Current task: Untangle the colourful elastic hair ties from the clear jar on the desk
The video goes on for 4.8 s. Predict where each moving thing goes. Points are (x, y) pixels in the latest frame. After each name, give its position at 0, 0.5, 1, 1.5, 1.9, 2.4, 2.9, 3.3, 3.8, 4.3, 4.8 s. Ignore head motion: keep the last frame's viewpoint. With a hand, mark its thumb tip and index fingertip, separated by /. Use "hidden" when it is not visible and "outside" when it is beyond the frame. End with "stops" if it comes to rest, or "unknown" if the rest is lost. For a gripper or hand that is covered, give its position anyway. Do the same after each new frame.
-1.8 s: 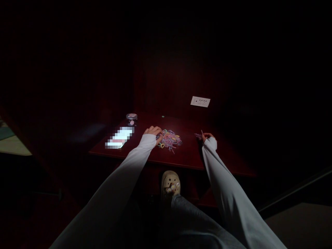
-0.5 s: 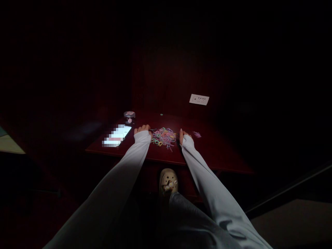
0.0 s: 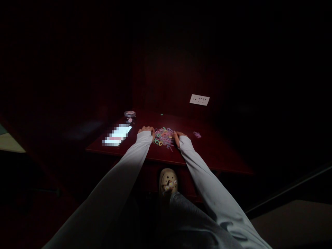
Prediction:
left hand: (152, 133)/(154, 133) (157, 135)/(160, 136) (157, 134)/(162, 132) (161, 138)/(169, 134) (161, 136)/(166, 135) (159, 134)/(161, 135) (158, 134)/(161, 132) (156, 133)/(159, 134) (154, 133)/(159, 133) (158, 134)/(158, 135) (158, 134)/(159, 135)
right hand: (174, 132)/(171, 135) (173, 128)/(168, 128) (176, 126)/(171, 128) (179, 126)/(174, 129) (178, 129)/(174, 131) (177, 130)/(174, 132) stops

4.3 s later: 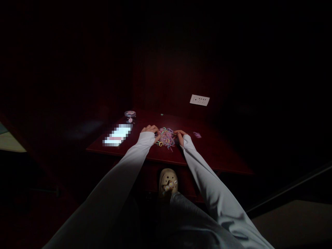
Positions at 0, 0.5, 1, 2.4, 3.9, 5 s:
left hand: (158, 134)/(159, 135) (158, 134)/(159, 135) (158, 132)/(159, 132) (164, 136)/(164, 135) (163, 135)/(165, 134) (166, 137)/(165, 134)
right hand: (177, 131)/(173, 133) (177, 131)/(173, 133) (176, 131)/(172, 133) (167, 137)/(166, 136) (168, 135)/(168, 136) (169, 135)/(168, 135)

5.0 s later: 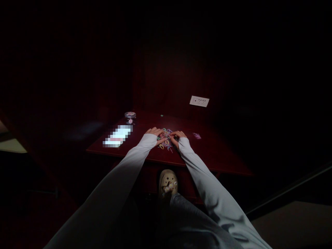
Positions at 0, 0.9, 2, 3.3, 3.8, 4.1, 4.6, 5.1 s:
purple elastic hair tie: hidden hidden (172, 135) (198, 136) hidden hidden hidden hidden
right hand: (169, 136)/(168, 136) (168, 136)/(167, 136) (170, 135)/(170, 136) (204, 135)/(202, 137) (192, 131)/(189, 131) (175, 134)/(173, 137) (177, 133)/(175, 138) unknown

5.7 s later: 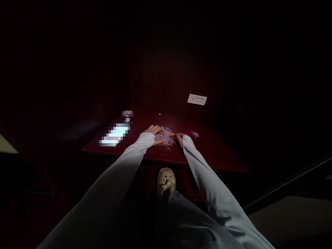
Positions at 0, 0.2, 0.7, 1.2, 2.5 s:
right hand: (176, 134)/(174, 138) (175, 133)/(172, 139) (175, 131)/(171, 134) (174, 132)/(169, 138) (166, 139)/(166, 145)

